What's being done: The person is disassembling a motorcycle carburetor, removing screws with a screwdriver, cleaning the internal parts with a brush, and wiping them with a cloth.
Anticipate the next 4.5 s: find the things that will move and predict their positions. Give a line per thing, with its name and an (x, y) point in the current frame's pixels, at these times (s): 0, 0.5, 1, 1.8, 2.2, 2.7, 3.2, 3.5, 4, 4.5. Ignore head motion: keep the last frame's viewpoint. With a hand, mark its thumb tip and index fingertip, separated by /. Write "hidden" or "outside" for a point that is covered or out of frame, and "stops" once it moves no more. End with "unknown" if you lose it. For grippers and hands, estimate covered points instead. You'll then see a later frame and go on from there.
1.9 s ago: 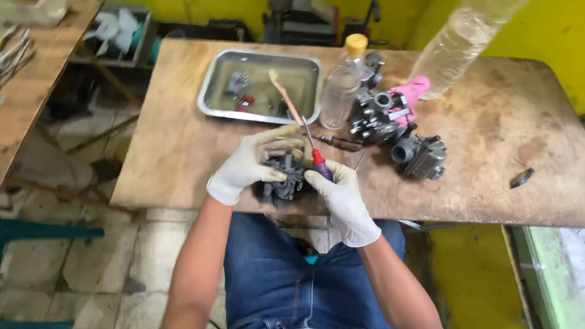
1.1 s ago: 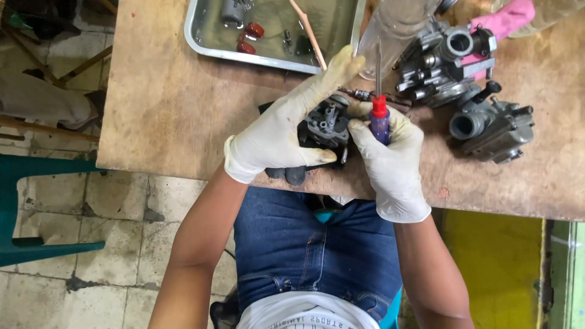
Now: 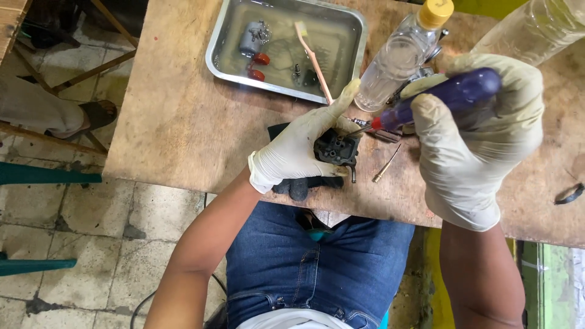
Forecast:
purple and red handled screwdriver: (420, 105) (411, 101) (410, 97) (403, 93) (392, 109) (386, 110) (425, 106) (393, 131) (391, 126) (357, 144)
left hand: (343, 172)/(356, 81) (347, 172)/(359, 83) (349, 177)/(358, 86) (342, 174)/(360, 88) (343, 165)/(365, 98) (365, 180)/(380, 89) (355, 175)/(357, 157) (353, 173)/(351, 157) (349, 175)/(364, 134) (355, 178)/(363, 122)
right hand: (425, 93)/(467, 78) (397, 90)/(449, 73) (393, 96)/(436, 65) (386, 86)/(425, 51) (456, 65)/(403, 78) (445, 61)/(396, 80) (390, 70)/(398, 112) (424, 96)/(439, 83) (351, 124)/(363, 138) (342, 152)/(358, 151)

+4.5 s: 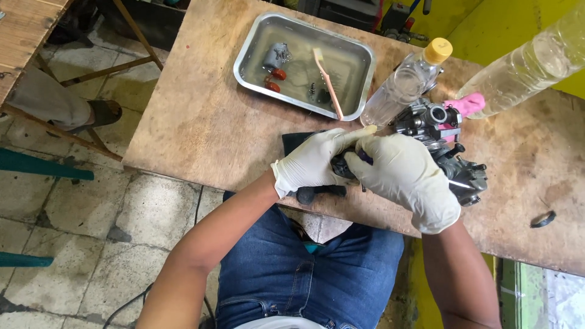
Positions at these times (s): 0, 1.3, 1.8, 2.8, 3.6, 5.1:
purple and red handled screwdriver: (364, 155) (368, 149) (364, 152) (441, 112) (368, 149) (371, 154)
left hand: (360, 185)/(371, 135) (367, 188)/(380, 128) (362, 190)/(373, 115) (355, 180)/(374, 148) (364, 190)/(374, 115) (364, 192)/(374, 109)
right hand: (350, 160)/(364, 162) (358, 151)/(360, 146) (357, 157)/(367, 156) (416, 117)/(418, 107) (347, 154)/(355, 151) (363, 153)/(350, 143)

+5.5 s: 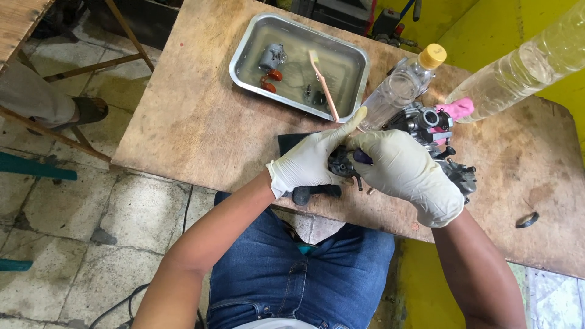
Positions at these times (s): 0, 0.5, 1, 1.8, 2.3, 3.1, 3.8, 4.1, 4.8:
dark grey carburetor body: (342, 163) (341, 163) (341, 163) (343, 162) (342, 161) (339, 157) (330, 154) (330, 151) (326, 139)
purple and red handled screwdriver: (362, 156) (361, 156) (368, 152) (365, 155) (340, 88) (371, 175) (364, 169) (369, 169) (362, 157)
left hand: (361, 188)/(370, 110) (360, 189)/(369, 110) (358, 189)/(369, 105) (356, 189)/(363, 113) (362, 184)/(364, 138) (344, 188)/(361, 112) (335, 169)/(343, 104) (334, 154)/(337, 102) (330, 135)/(327, 89)
right hand: (351, 159)/(350, 154) (356, 160)/(355, 156) (350, 156)/(355, 151) (356, 157)/(348, 147) (324, 94)/(323, 84) (348, 175)/(354, 174) (333, 179)/(340, 148) (336, 179)/(343, 143) (329, 157)/(338, 146)

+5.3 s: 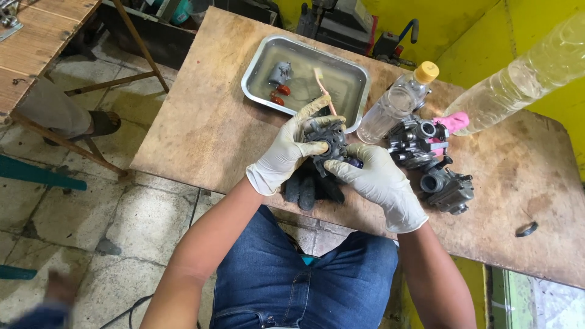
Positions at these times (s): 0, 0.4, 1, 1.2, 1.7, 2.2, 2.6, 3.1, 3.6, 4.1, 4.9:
dark grey carburetor body: (327, 145) (321, 128) (343, 74) (343, 73) (344, 76) (341, 76) (338, 81) stops
purple and red handled screwdriver: (355, 163) (352, 138) hidden hidden hidden hidden hidden hidden hidden (311, 163) (312, 169)
left hand: (331, 147)/(328, 98) (315, 112)/(312, 83) (312, 111)/(307, 87) (319, 119)/(315, 95) (319, 119)/(315, 100) (322, 124)/(316, 102) (322, 125)/(317, 102) (318, 118)/(313, 96) (278, 99)/(282, 89) (273, 98)/(278, 89) (266, 101)/(274, 91)
right hand: (321, 164)/(328, 158) (320, 137)/(327, 144) (341, 83)/(346, 94) (337, 84)/(346, 92) (336, 86)/(347, 86) (343, 90)/(351, 86) (339, 96)/(349, 92) (341, 153)/(339, 139) (307, 173)/(295, 160) (325, 178)/(323, 149) (328, 179)/(326, 166)

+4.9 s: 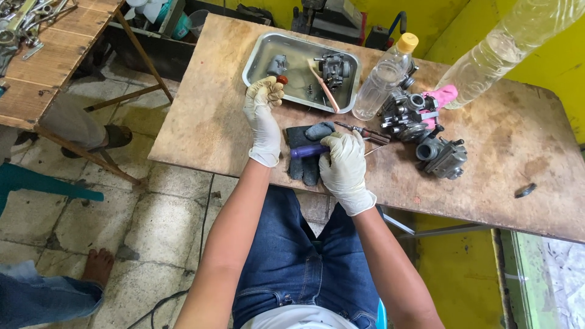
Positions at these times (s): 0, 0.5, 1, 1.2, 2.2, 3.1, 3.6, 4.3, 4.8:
purple and red handled screwdriver: (313, 150) (363, 152) (368, 140) (368, 138) (375, 138) stops
left hand: (265, 88)/(271, 79) (271, 88)/(279, 80) (264, 89)/(268, 79) (256, 86)/(254, 75) (278, 73)/(292, 67) (277, 74)/(294, 70) (283, 82)/(289, 77) (287, 83)/(288, 80) (288, 76)/(284, 76)
right hand: (328, 158)/(325, 144) (371, 166)/(375, 151) (369, 162)/(380, 147) (369, 161)/(380, 145) (383, 160)/(384, 144) (390, 160)/(388, 149) (385, 162)/(385, 151) stops

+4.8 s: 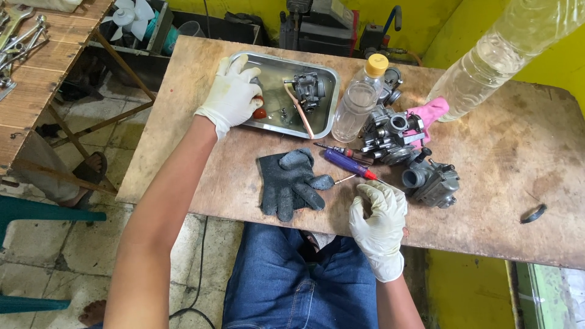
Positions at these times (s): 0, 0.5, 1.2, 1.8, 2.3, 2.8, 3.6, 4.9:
left hand: (261, 99)/(259, 98) (264, 93)/(264, 96) (261, 97)/(263, 97) (260, 96)/(264, 72) (275, 109)/(288, 100) (284, 119)/(298, 117) (283, 121)/(300, 113) (295, 126)/(301, 117)

